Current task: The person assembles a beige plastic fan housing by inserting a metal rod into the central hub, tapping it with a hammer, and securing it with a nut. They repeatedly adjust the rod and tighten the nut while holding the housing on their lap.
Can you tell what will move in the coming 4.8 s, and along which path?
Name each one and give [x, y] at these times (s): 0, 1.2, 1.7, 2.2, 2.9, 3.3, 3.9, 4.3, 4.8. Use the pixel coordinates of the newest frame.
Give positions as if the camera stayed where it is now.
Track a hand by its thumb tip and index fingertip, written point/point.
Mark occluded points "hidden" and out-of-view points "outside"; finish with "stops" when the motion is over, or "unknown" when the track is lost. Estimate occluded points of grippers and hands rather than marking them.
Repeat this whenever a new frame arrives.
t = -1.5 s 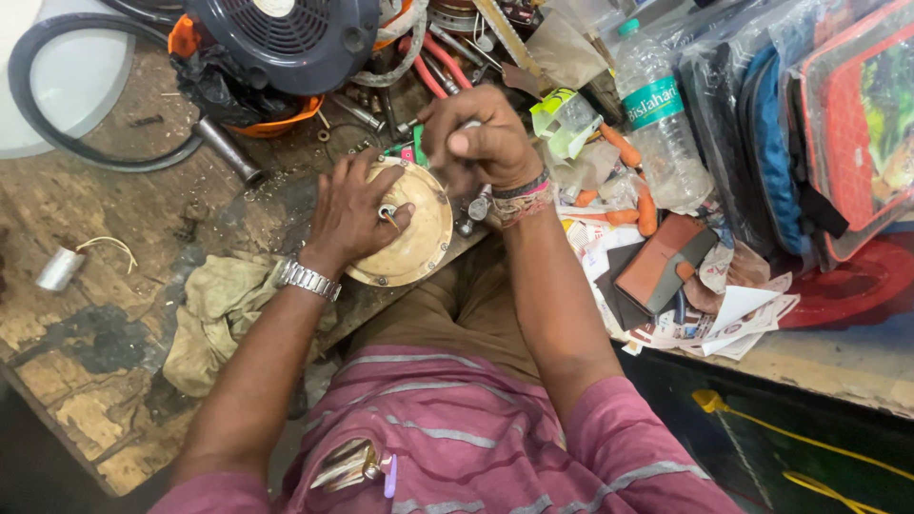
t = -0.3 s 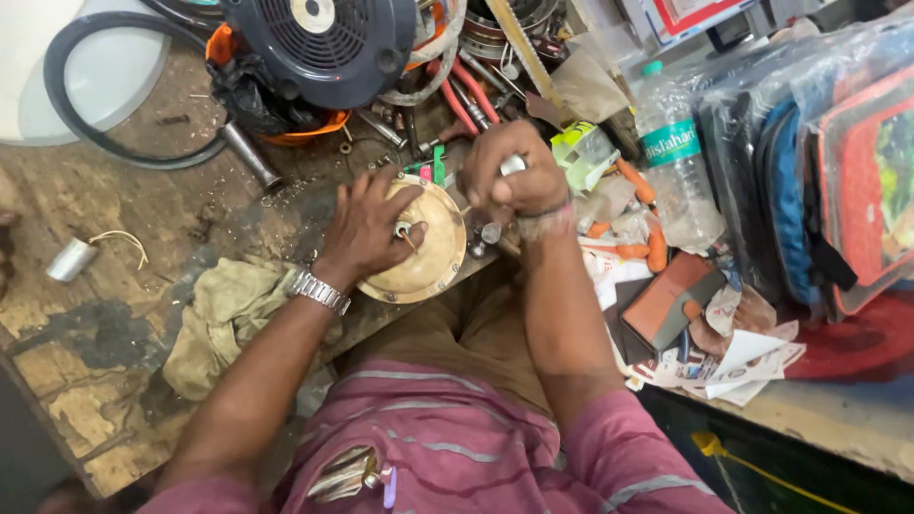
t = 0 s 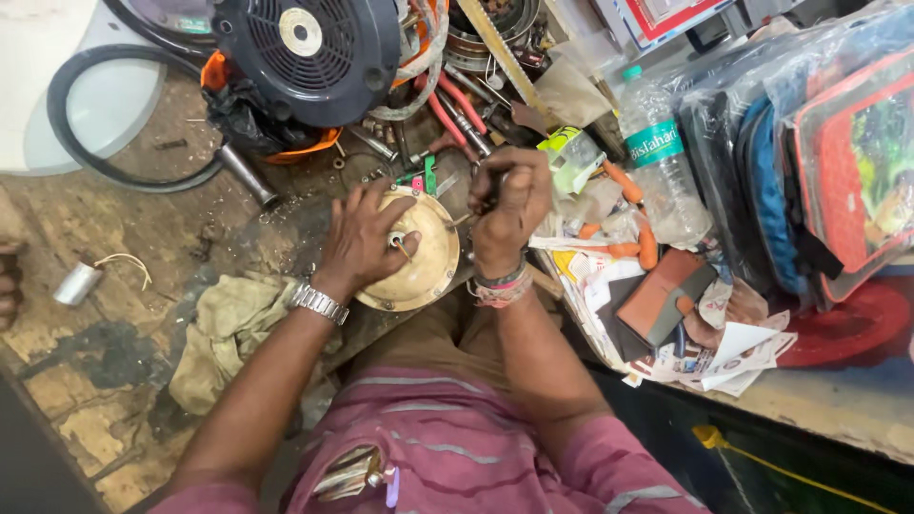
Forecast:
black-handled screwdriver: [483, 200] [479, 203] [483, 188] [489, 211] [507, 230] [502, 232] [501, 217] [506, 209] [497, 195]
left hand: [415, 237]/[412, 198] [419, 244]/[415, 203] [417, 241]/[415, 203] [417, 241]/[402, 191] [423, 238]/[397, 174] [430, 238]/[416, 169] [429, 238]/[420, 184] stops
right hand: [513, 159]/[497, 162] [513, 172]/[490, 179] [491, 204]/[466, 210] [484, 179]/[486, 181] [543, 205]/[527, 206] [534, 203]/[520, 205] [541, 175]/[508, 186] [541, 175]/[512, 183] [541, 157]/[500, 169]

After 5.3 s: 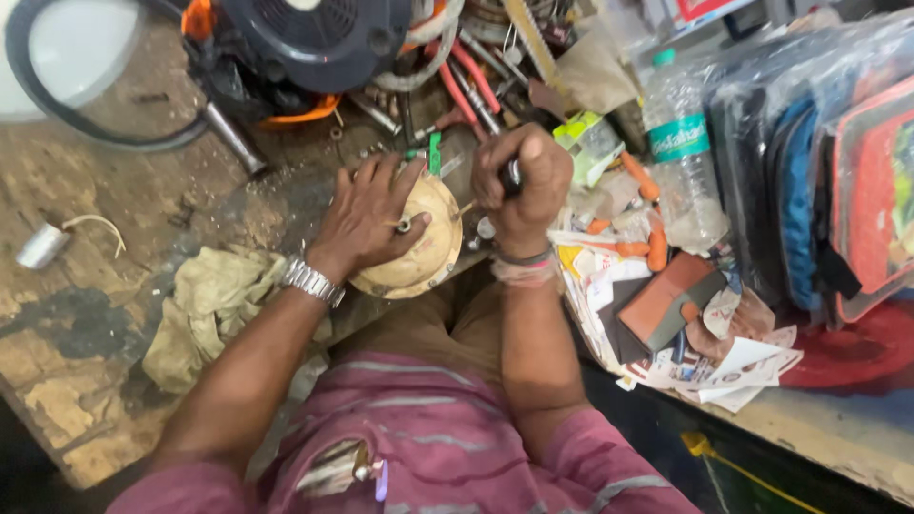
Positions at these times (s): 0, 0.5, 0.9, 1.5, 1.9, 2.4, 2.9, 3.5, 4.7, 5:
beige round fan motor housing: [403, 233] [396, 232] [396, 233] [408, 228] [411, 227] [399, 255] [410, 256] [415, 243] [411, 228] [404, 230]
black-handled screwdriver: [500, 184] [512, 192] [490, 200] [654, 219] [634, 169] stops
wooden-handled ball-peen hammer: [490, 233] [490, 233] [490, 233] [490, 233] [490, 233] [490, 233] [517, 238] [533, 250] [527, 251] [542, 249]
left hand: [422, 222]/[413, 159] [419, 221]/[413, 159] [418, 222]/[401, 147] [426, 225]/[412, 156] [408, 201]/[416, 198] [455, 237]/[421, 253] [452, 219]/[431, 238] [437, 234]/[399, 178] [440, 222]/[447, 179] [439, 228]/[444, 184]
right hand: [541, 142]/[496, 162] [523, 206]/[498, 211] [546, 148]/[532, 157] [648, 232]/[667, 225] [584, 204]/[598, 189] [527, 212]/[552, 185] [512, 259]/[524, 223] [517, 262]/[528, 245] [511, 258]/[500, 258] [519, 252]/[505, 252]

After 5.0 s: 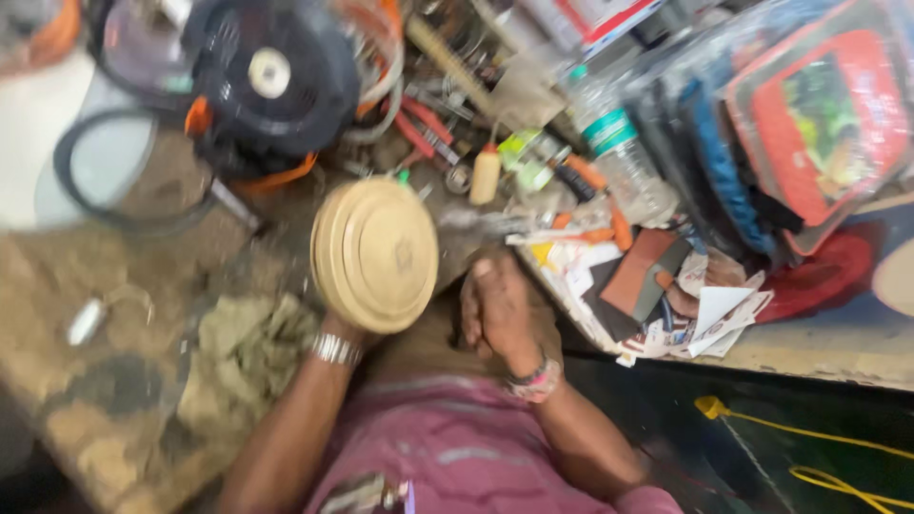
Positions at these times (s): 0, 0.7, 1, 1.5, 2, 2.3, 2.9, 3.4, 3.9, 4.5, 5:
beige round fan motor housing: [374, 256] [366, 238] [367, 253] [381, 264] [396, 289] [403, 298] [382, 256] [382, 260] [378, 255] [382, 259] [386, 254]
black-handled screwdriver: [558, 168] [558, 168] [558, 168] [558, 168] [558, 168] [558, 168] [558, 168] [558, 168] [558, 168] [548, 172] [564, 148]
wooden-handled ball-peen hammer: [483, 243] [498, 254] [465, 265] [480, 238] stops
left hand: [406, 248]/[404, 208] [394, 243]/[400, 209] [377, 239]/[386, 208] [395, 245]/[348, 213] [419, 277]/[411, 295] [428, 268]/[415, 293] [398, 213]/[401, 243] [399, 213]/[403, 242] [395, 222]/[391, 221] [400, 242]/[360, 208] [405, 242]/[357, 200]
right hand: [471, 253]/[463, 256] [482, 276]/[472, 289] [455, 284]/[464, 267] [457, 264]/[471, 261] [429, 238]/[429, 235] [418, 237]/[420, 251] [451, 341]/[472, 359] [452, 338]/[474, 354] [540, 209]/[553, 201] [562, 188]/[574, 162] [566, 154]/[597, 128]

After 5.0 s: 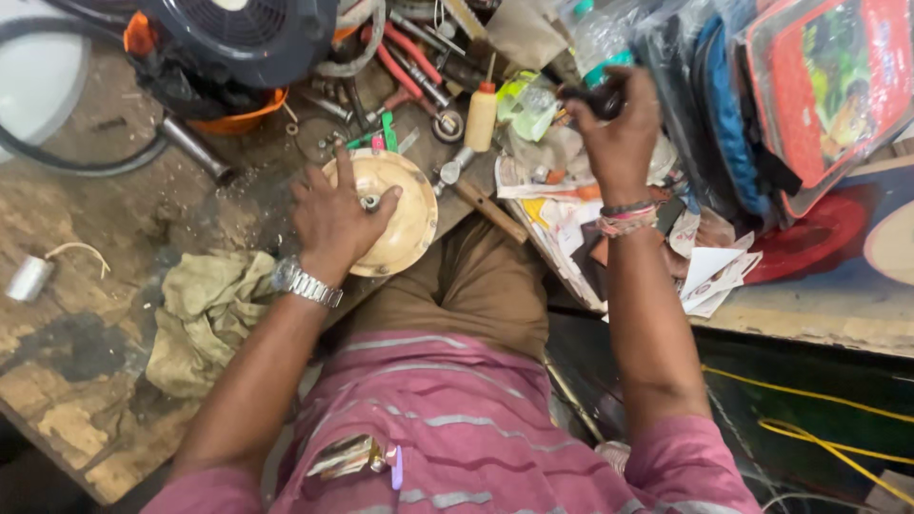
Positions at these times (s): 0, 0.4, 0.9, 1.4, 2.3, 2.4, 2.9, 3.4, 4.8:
beige round fan motor housing: [374, 211] [373, 217] [370, 220] [368, 220] [370, 221] [370, 222] [369, 223] [369, 224] [352, 219]
black-handled screwdriver: [574, 97] [483, 167] [469, 168] [461, 156] [451, 163] [448, 160] [432, 137] [422, 128] [426, 147]
left hand: [395, 199]/[342, 151] [390, 195]/[367, 157] [389, 197]/[364, 160] [389, 200]/[364, 163] [389, 198]/[364, 160] [390, 199]/[365, 160] [388, 202]/[363, 160] [384, 202]/[360, 160] [214, 198]/[108, 133]
right hand: [570, 108]/[605, 79] [490, 168]/[520, 137] [483, 170]/[502, 137] [467, 156]/[480, 120] [464, 153]/[480, 113] [451, 174]/[467, 116] [456, 149]/[429, 153] [462, 70]/[439, 77] [438, 99]/[434, 112]

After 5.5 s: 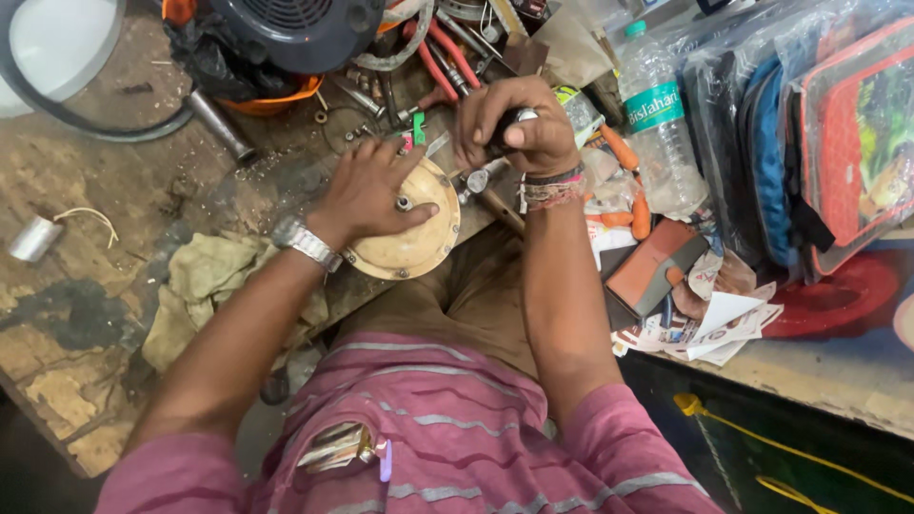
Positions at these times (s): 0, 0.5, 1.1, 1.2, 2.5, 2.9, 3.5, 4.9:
black-handled screwdriver: [497, 143] [490, 139] [507, 167] [504, 165] [482, 146] [478, 134] [483, 134] [472, 141]
left hand: [430, 213]/[419, 141] [421, 206]/[402, 135] [406, 199]/[410, 174] [403, 198]/[408, 183] [417, 196]/[404, 180] [419, 197]/[404, 181] stops
right hand: [520, 138]/[489, 142] [550, 85]/[516, 99] [557, 130]/[538, 137] [551, 128]/[529, 133] [487, 144]/[477, 158] [483, 129]/[478, 146] [489, 120]/[486, 143] [493, 84]/[476, 112]

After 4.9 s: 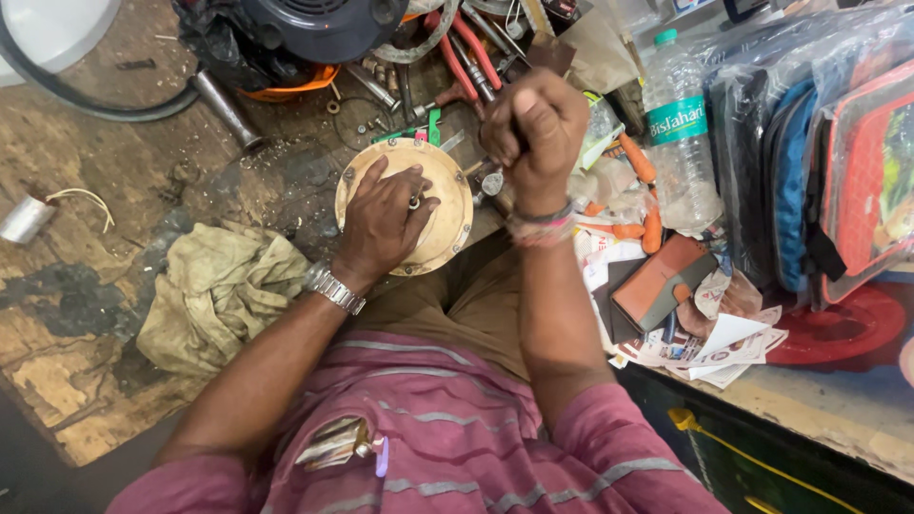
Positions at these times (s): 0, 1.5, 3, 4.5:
beige round fan motor housing: [404, 206] [405, 203] [392, 193] [399, 183]
black-handled screwdriver: [503, 147] [499, 134] [511, 180] [574, 169]
left hand: [435, 203]/[422, 176] [433, 197]/[421, 170] [414, 185]/[395, 175] [421, 181]/[392, 123]
right hand: [532, 89]/[508, 116] [500, 151]/[473, 152] [564, 131]/[541, 141] [584, 171]/[598, 172]

